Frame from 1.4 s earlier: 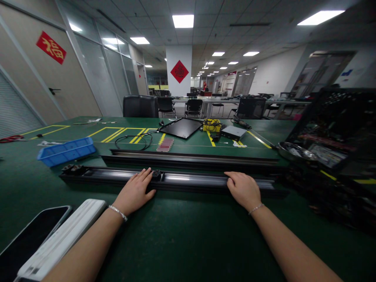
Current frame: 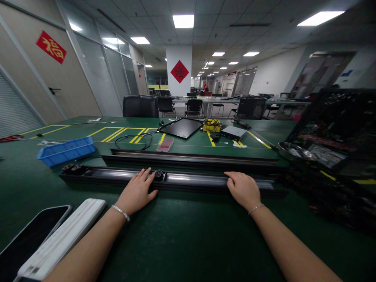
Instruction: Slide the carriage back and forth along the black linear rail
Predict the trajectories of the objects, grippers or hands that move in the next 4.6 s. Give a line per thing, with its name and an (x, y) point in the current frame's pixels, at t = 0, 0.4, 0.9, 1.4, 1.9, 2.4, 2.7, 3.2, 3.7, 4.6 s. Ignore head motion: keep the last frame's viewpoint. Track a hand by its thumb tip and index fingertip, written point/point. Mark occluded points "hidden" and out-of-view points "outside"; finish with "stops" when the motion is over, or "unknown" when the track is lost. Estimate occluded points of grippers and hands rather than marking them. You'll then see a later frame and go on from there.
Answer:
small black carriage block: (159, 175) (160, 175) (161, 176) (162, 175) (164, 175) (164, 175) (165, 176) (166, 176) (170, 176) (171, 176)
right hand: (231, 179)/(225, 174) (230, 178)/(225, 174) (217, 184)/(211, 176) (174, 193)/(164, 181) (174, 192)/(166, 181) (174, 192)/(167, 181) (174, 191)/(168, 181) (175, 190)/(169, 181) (181, 189)/(174, 181) (181, 188)/(174, 182)

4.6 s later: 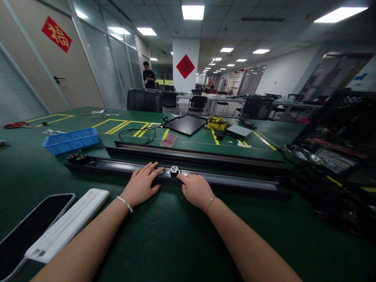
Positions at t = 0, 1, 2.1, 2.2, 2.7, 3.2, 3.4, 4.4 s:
small black carriage block: (175, 172) (177, 172) (181, 172) (181, 172) (181, 172) (182, 172) (183, 172) (186, 172)
right hand: (184, 184)/(177, 177) (187, 185)/(180, 179) (188, 184)/(184, 180) (189, 185)/(183, 180) (193, 184)/(184, 178) (193, 185)/(184, 178) (194, 184)/(186, 179) (196, 185)/(190, 181)

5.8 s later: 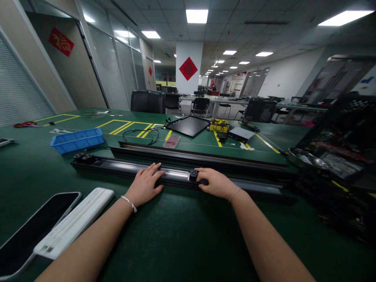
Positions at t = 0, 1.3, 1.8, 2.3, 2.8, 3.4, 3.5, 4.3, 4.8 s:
small black carriage block: (193, 175) (196, 176) (198, 176) (199, 177) (202, 177) stops
right hand: (201, 186)/(197, 184) (209, 191)/(200, 181) (210, 190)/(202, 182) (211, 189)/(203, 183) (214, 188)/(207, 184) (212, 187)/(208, 185) stops

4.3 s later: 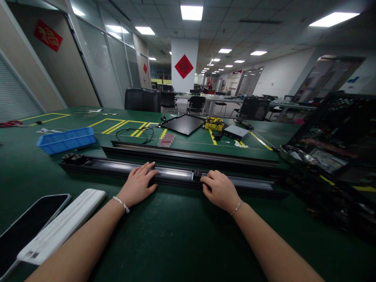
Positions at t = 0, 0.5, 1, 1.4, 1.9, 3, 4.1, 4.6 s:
small black carriage block: (197, 175) (199, 175) (200, 175) (202, 175) stops
right hand: (205, 185)/(202, 183) (205, 183)/(203, 183) (205, 183)/(205, 185) (208, 183)/(208, 186) (208, 183)/(208, 186) (209, 181)/(212, 187) (213, 185)/(209, 186) (214, 189)/(208, 184)

